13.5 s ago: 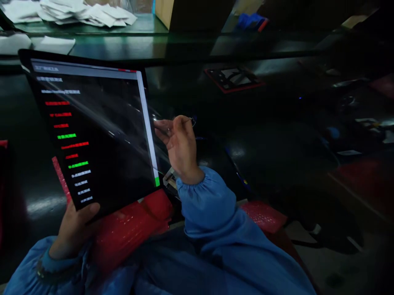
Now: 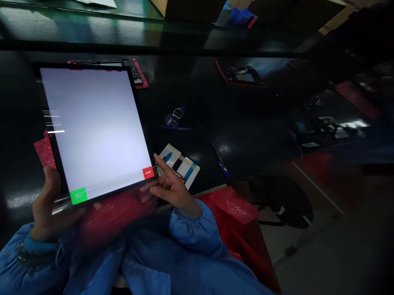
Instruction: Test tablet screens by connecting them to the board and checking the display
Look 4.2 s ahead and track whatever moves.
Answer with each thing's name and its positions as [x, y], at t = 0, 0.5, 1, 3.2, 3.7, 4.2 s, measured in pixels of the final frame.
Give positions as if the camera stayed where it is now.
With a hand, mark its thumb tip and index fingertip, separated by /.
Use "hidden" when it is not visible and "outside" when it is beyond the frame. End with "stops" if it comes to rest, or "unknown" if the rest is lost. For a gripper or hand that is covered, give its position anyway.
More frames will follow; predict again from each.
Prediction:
right hand: [151, 191]/[152, 154] [190, 143]/[178, 119] [111, 198]/[103, 180] [158, 176]/[155, 165] unknown

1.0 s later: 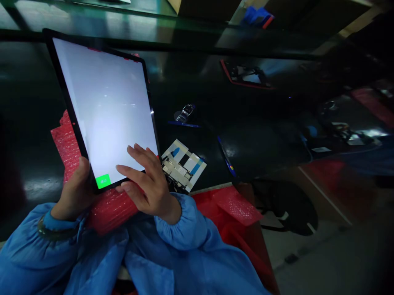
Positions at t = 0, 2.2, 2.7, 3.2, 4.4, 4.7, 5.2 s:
black tablet screen: [108, 113] hidden [112, 117] hidden [107, 157] [106, 155] [111, 157]
right hand: [124, 182]/[116, 166] [165, 169]/[161, 159] unknown

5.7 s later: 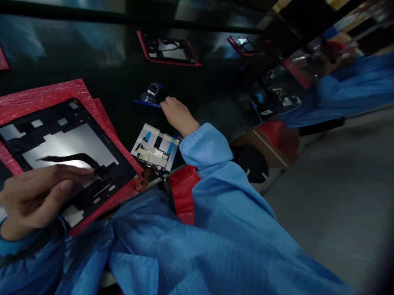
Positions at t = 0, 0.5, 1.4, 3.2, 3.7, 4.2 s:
black tablet screen: [67, 157] [64, 158] [67, 160] [48, 171] [26, 113] [7, 66]
red bubble wrap sheet: [65, 154] [65, 154] [65, 154] hidden hidden [13, 71]
blue pen: [151, 104] [149, 157] [152, 117] stops
left hand: [68, 182]/[90, 177] [95, 166]/[97, 151] [92, 166]/[97, 151] unknown
right hand: [169, 108]/[162, 108] [112, 154]/[121, 168] [146, 104]/[154, 80] [119, 194]/[113, 162] [118, 189]/[115, 158] [128, 185]/[121, 161]

